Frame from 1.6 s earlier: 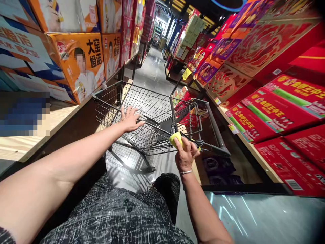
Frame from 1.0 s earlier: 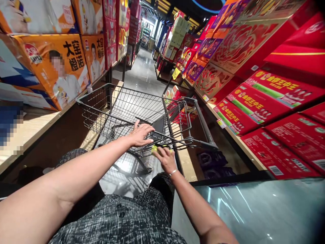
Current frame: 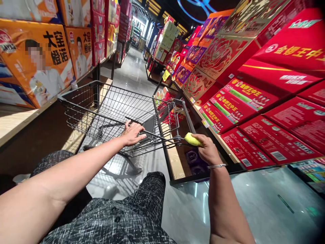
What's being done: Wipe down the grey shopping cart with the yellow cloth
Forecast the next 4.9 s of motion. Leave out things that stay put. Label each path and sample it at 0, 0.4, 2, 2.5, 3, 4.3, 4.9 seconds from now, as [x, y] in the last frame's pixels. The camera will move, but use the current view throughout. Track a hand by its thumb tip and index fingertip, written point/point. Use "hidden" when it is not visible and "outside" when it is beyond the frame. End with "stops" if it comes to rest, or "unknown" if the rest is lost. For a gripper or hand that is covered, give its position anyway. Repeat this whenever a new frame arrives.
grey wire shopping cart: [128, 122] [129, 121] [128, 113] [131, 115] [129, 111] [129, 116] [131, 117]
yellow cloth: [192, 140] [191, 141] hidden hidden [106, 110] [159, 132] [124, 138]
left hand: [145, 135]/[144, 132] [144, 137]/[145, 128] [113, 108]/[117, 109] [111, 106]/[115, 105] [107, 104]/[114, 105] [122, 112]/[121, 109] [125, 110]/[135, 106]

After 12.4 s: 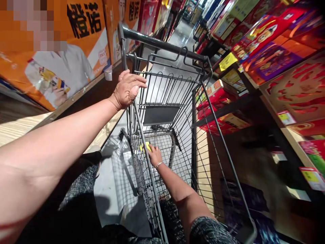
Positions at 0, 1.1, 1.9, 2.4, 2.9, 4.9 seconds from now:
grey wire shopping cart: [168, 141] [169, 141] [172, 146] [166, 152] [165, 145] [161, 143]
yellow cloth: hidden [176, 144] [169, 138] [159, 129] [157, 154] [145, 158]
left hand: [140, 88]/[146, 88] [157, 106]/[155, 107] [162, 100]/[162, 101] [164, 138]/[173, 121] [159, 133]/[156, 128] [151, 122]/[154, 118]

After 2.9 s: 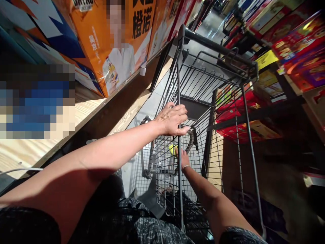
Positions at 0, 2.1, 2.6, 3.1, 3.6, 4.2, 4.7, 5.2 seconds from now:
yellow cloth: [174, 149] [163, 150] [211, 137] [189, 155] [177, 152] [158, 146] [159, 159] [161, 158]
left hand: [188, 128]/[184, 123] [185, 116]/[184, 113] [175, 112]/[185, 104] [176, 114]/[186, 109] [174, 109]/[175, 109] [173, 108]/[174, 109] [175, 110]/[176, 110] [176, 111]/[176, 111]
right hand: [179, 157]/[174, 149] [167, 160]/[165, 150] [208, 134]/[202, 137] [185, 157]/[185, 157] unknown

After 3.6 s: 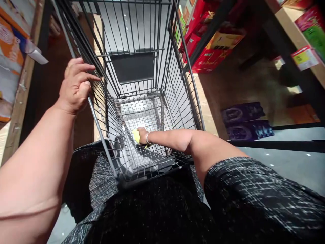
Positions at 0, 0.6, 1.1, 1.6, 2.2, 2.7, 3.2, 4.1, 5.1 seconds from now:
grey wire shopping cart: [140, 102] [138, 103] [134, 101] [133, 100] [132, 103] [133, 104] [136, 103] [143, 97] [164, 92]
yellow cloth: [150, 118] [125, 127] [143, 133] [144, 132] [170, 118] [160, 136] [146, 163] [167, 170] [206, 121]
left hand: [92, 83]/[100, 82] [93, 83]/[101, 82] [93, 83]/[102, 82] [94, 83]/[103, 83] [96, 84]/[104, 84] [106, 88]/[108, 83] [102, 86]/[106, 89] [113, 86]/[116, 87] [177, 97]/[162, 86]

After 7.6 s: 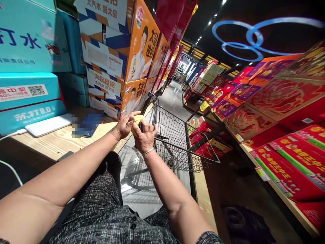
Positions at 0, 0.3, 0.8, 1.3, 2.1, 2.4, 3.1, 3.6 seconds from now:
grey wire shopping cart: [173, 141] [173, 141] [174, 140] [173, 140] [171, 140] [169, 138] [164, 135] [162, 131]
yellow cloth: [138, 121] [140, 126] [147, 136] [146, 147] [174, 141] [178, 142] [147, 149] [148, 136]
left hand: [133, 117]/[140, 112] [129, 113]/[140, 110] [132, 129]/[140, 118] [132, 125]/[136, 117] [146, 135]/[148, 124] [148, 132]/[147, 124] [147, 119]/[143, 118] [147, 115]/[144, 118]
right hand: [135, 133]/[132, 123] [141, 134]/[137, 132] [148, 144]/[144, 141] [147, 155]/[143, 152] [176, 148]/[173, 139] [177, 150]/[177, 140] [148, 152]/[143, 152] [151, 141]/[145, 136]

